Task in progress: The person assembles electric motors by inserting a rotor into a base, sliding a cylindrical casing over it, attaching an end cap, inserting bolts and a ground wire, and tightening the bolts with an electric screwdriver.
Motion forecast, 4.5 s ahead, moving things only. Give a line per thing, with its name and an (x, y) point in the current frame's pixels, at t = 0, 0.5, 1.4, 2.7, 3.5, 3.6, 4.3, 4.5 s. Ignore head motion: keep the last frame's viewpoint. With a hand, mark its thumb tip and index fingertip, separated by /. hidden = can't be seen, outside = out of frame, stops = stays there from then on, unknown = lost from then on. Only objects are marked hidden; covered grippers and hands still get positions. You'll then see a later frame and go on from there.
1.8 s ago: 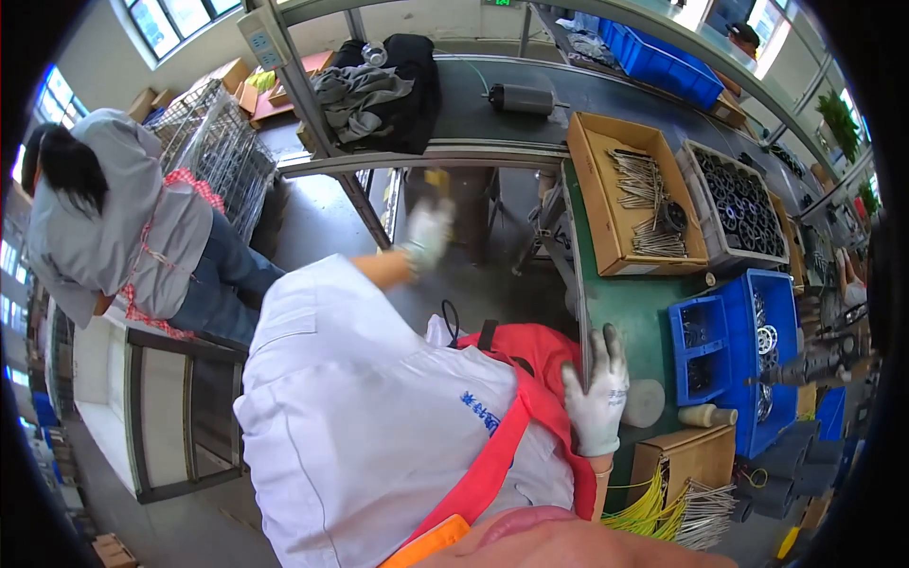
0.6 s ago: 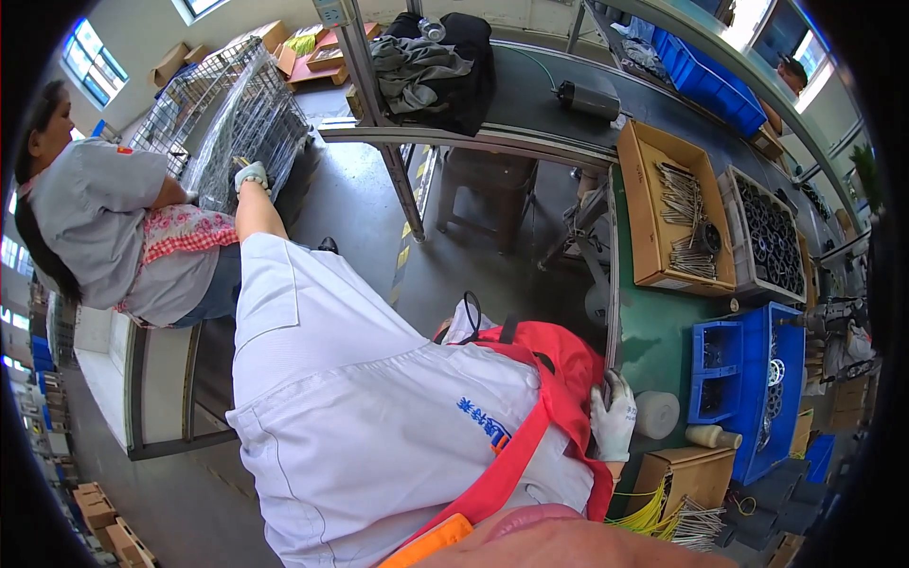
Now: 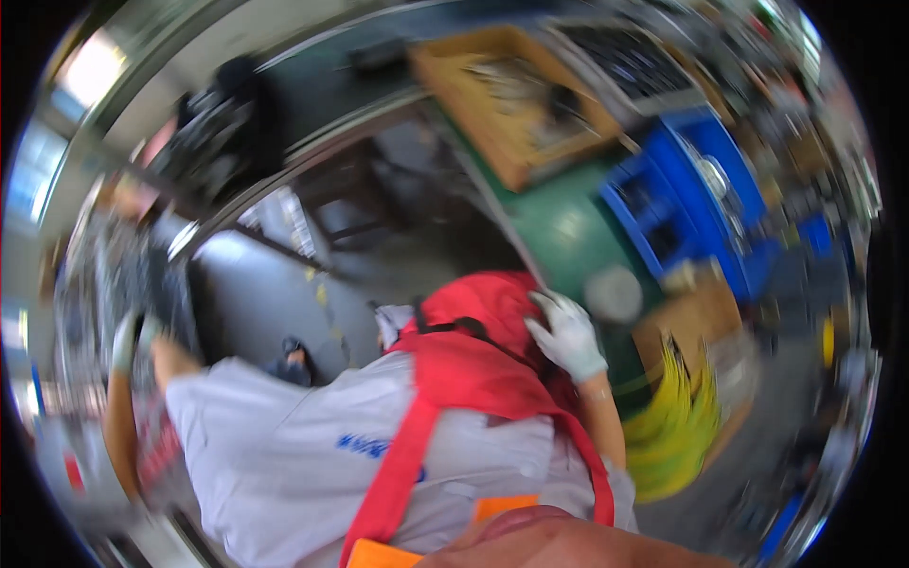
round silver motor base plate: hidden hidden (761, 268) (618, 288) stops
left hand: (182, 263)/(197, 268) (362, 213)/(364, 227) (624, 201)/(632, 193) (634, 189)/(640, 185) (601, 287)/(633, 271) (596, 287)/(627, 272) (621, 320)/(638, 315) (621, 397)/(636, 400)
right hand: (532, 324)/(538, 298) (731, 339)/(740, 320) (742, 317)/(748, 299) (629, 437)/(645, 426) outside outside outside outside

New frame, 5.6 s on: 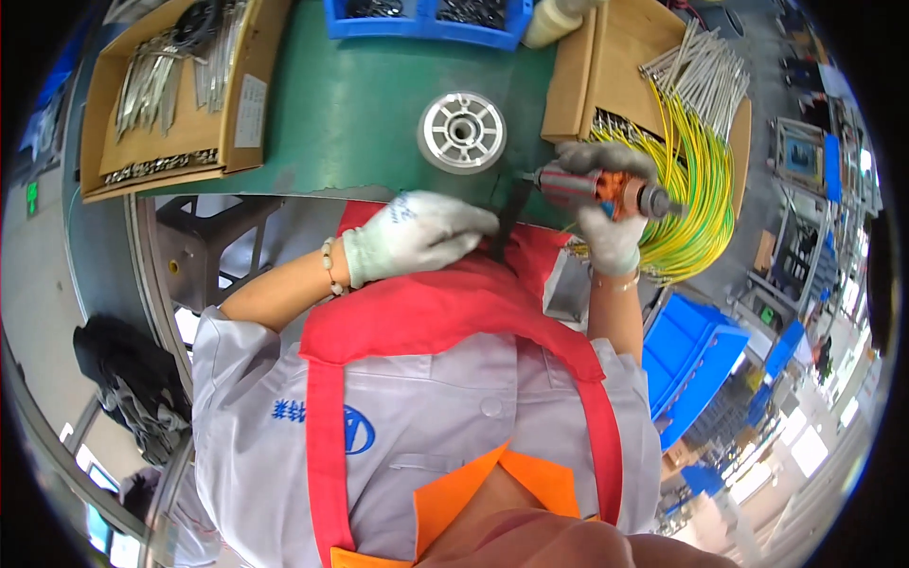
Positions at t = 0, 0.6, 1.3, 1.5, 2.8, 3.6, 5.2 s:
copper-wound rotor: (602, 190) (604, 199) (538, 128) (515, 124) hidden hidden (507, 124)
cream plastic guide sleeve: (557, 17) (557, 17) (557, 17) (557, 17) (456, 85) (524, 79) (695, 66)
gray cylindrical motor casing: hidden hidden hidden hidden hidden (757, 107) (496, 122)
left hand: (480, 250)/(496, 224) (437, 195)/(434, 141) (478, 175)/(475, 99) (479, 174)/(470, 92) (483, 160)/(478, 94) (478, 220)/(500, 178) (465, 183)/(513, 88)
right hand: (565, 200)/(606, 160) (582, 203)/(601, 176) (503, 129)/(520, 96) (470, 134)/(478, 92) unknown

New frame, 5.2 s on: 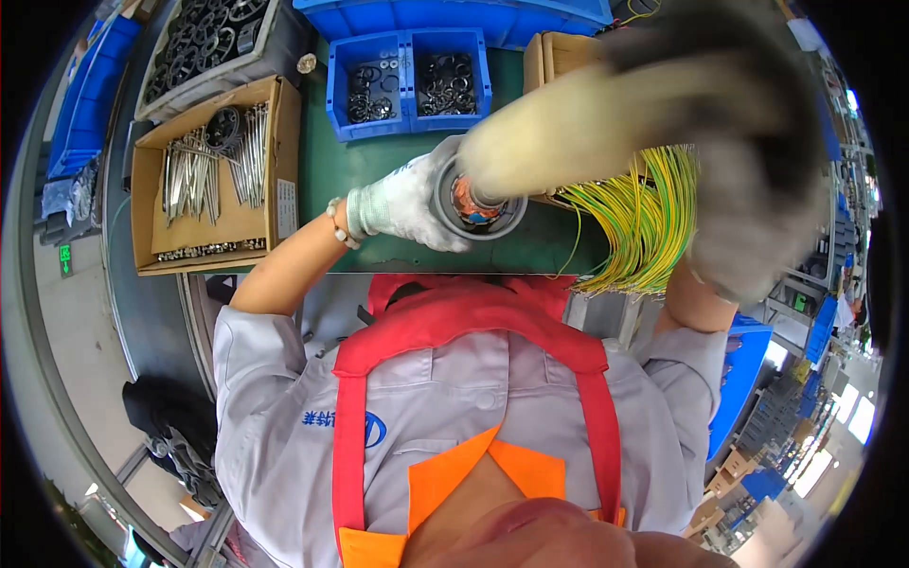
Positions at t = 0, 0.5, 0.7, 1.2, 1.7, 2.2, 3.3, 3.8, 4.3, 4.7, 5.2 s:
copper-wound rotor: (477, 203) (492, 218) (497, 219) (494, 212) (499, 211) (488, 207) (479, 204) (479, 204) (479, 204) (479, 204) hidden
cream plastic guide sleeve: (582, 131) (530, 57) (507, 72) (509, 69) stops
gray cylindrical motor casing: (477, 196) (494, 223) (498, 227) (495, 219) (497, 215) (481, 211) (474, 206) (474, 206) (474, 206) (474, 206) (461, 213)
black spoked end cap: (224, 128) (224, 128) (224, 128) (224, 128) (224, 128) (224, 128) (309, 168) (633, 183) (562, 185) (507, 204) (481, 217)
left hand: (460, 251)/(487, 164) (480, 260)/(462, 171) (482, 256)/(469, 174) (472, 255)/(459, 169) (473, 253)/(453, 165) (448, 251)/(429, 160) (269, 199)/(293, 153) (445, 234)/(443, 149) (486, 236)/(488, 165) (475, 258)/(440, 101) (475, 206)/(479, 164)
right hand: (675, 92)/(664, 13) (563, 33)/(572, 12) (530, 52)/(532, 24) (496, 265)/(495, 146) (483, 254)/(491, 156) (433, 95)/(431, 87) (539, 223)/(503, 209) (569, 253)/(657, 112) (547, 225)/(577, 134) (515, 264)/(509, 148) (484, 254)/(492, 161)

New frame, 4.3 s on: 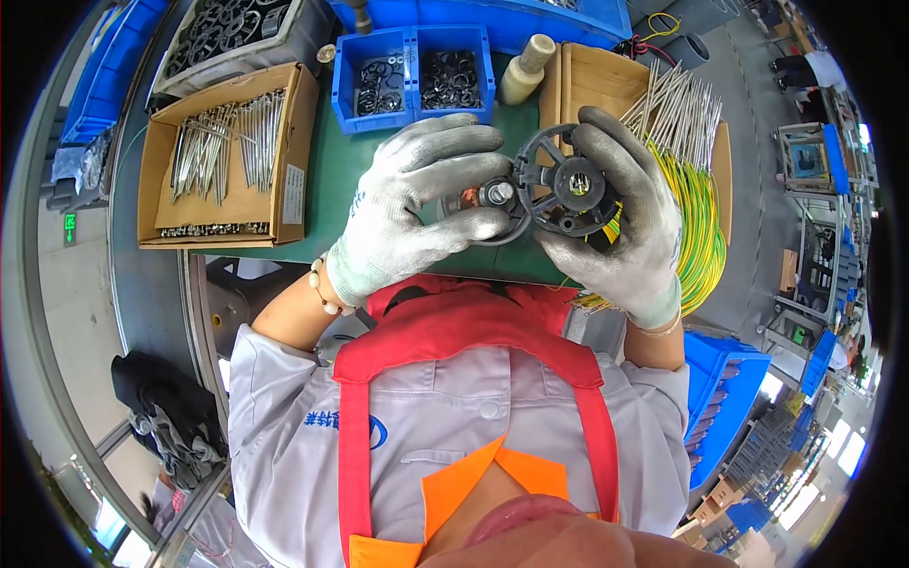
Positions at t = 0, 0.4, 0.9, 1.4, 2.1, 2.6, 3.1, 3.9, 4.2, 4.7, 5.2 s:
gray cylindrical motor casing: (483, 210) (483, 210) (467, 213) (449, 216) (455, 211) (462, 206) (462, 206) hidden hidden hidden hidden
black spoked end cap: (568, 180) (511, 192) (484, 209) (495, 198) (497, 195) (497, 195) (497, 195) (504, 209) stops
long steel bolt with washer: hidden hidden hidden hidden (188, 127) (407, 64) (566, 79) (495, 153) (521, 170) (521, 166) (511, 165)
long bolt with yellow-green ground wire: hidden hidden hidden hidden hidden hidden (568, 256) (531, 256) (513, 256) (511, 260) (505, 253)
left hand: (490, 234)/(495, 162) (476, 250)/(451, 94) (479, 200)/(486, 159) (211, 124)/(210, 120) (172, 120)/(185, 109) (361, 53)/(406, 16) (524, 144)/(548, 82) (483, 253)/(480, 138) (496, 274)/(507, 142) (495, 278)/(505, 142) (489, 291)/(495, 135)
right hand: (551, 226)/(585, 133) (517, 262)/(517, 142) (487, 253)/(499, 158) (495, 242)/(520, 146) (682, 114)/(681, 105) (701, 130)/(692, 123) (659, 279)/(653, 249) (447, 276)/(392, 233) (529, 283)/(515, 242) (529, 282)/(513, 245) (524, 286)/(514, 235)

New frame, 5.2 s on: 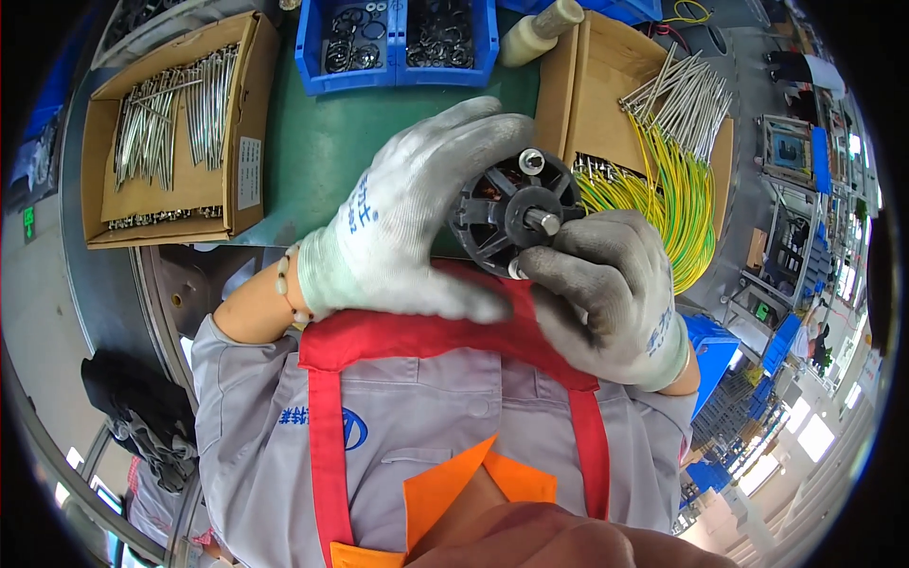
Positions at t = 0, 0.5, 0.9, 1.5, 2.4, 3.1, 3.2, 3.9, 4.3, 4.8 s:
black spoked end cap: (517, 214) (527, 236) (524, 239) (525, 218) (516, 184) (496, 165) (492, 162) (517, 5) (509, 15) (495, 32)
long steel bolt with washer: (531, 162) (535, 171) (537, 170) (539, 169) (524, 132) hidden hidden hidden hidden hidden
long bolt with yellow-green ground wire: (517, 268) (536, 288) (529, 273) (530, 267) (513, 220) (558, 215) (556, 211) (587, 35) (592, 58) (592, 70)
worn black electric screwdriver: hidden hidden hidden hidden (721, 26) (800, 189) (777, 166) hidden hidden hidden
left hand: (491, 303)/(519, 124) (546, 297)/(534, 169) (551, 288)/(531, 129) (545, 282)/(526, 158) (542, 251)/(505, 105) (533, 224)/(505, 103) (531, 225)/(500, 103) (572, 22)/outside (570, 32)/outside (545, 2)/outside
right hand: (532, 302)/(535, 257) (587, 208)/(563, 161) (555, 224)/(536, 157) unknown

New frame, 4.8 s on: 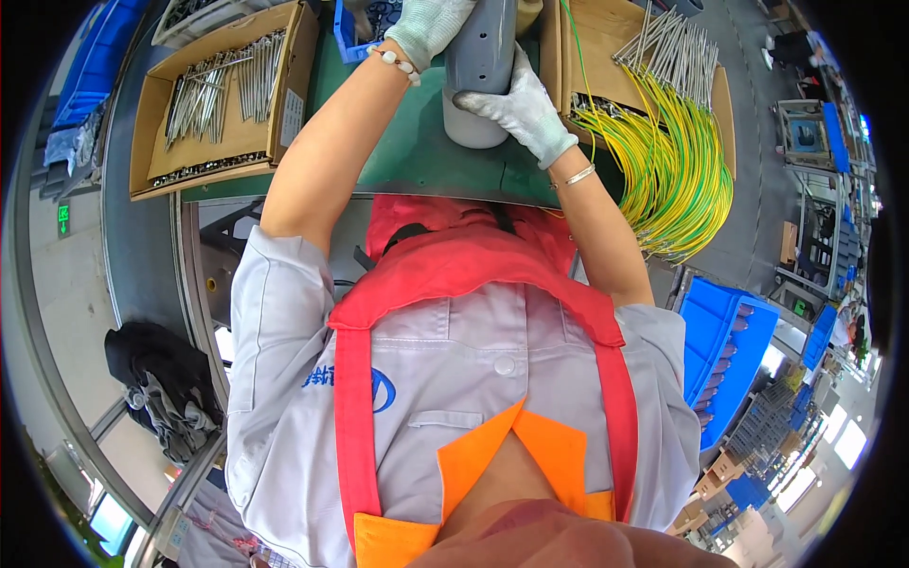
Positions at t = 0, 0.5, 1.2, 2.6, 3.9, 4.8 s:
gray cylindrical motor casing: (480, 45) (479, 81) hidden hidden (391, 48) (145, 269)
black spoked end cap: outside (473, 2) (517, 80) (510, 78) outside (133, 309)
long bolt with yellow-green ground wire: (567, 14) (553, 45) (525, 113) (523, 110) outside hidden
left hand: outside (515, 27)/outside (555, 138)/(498, 24) (554, 135)/(497, 29) (367, 1)/outside (135, 287)/(136, 290)
right hand: (457, 101)/(501, 38) outside unknown

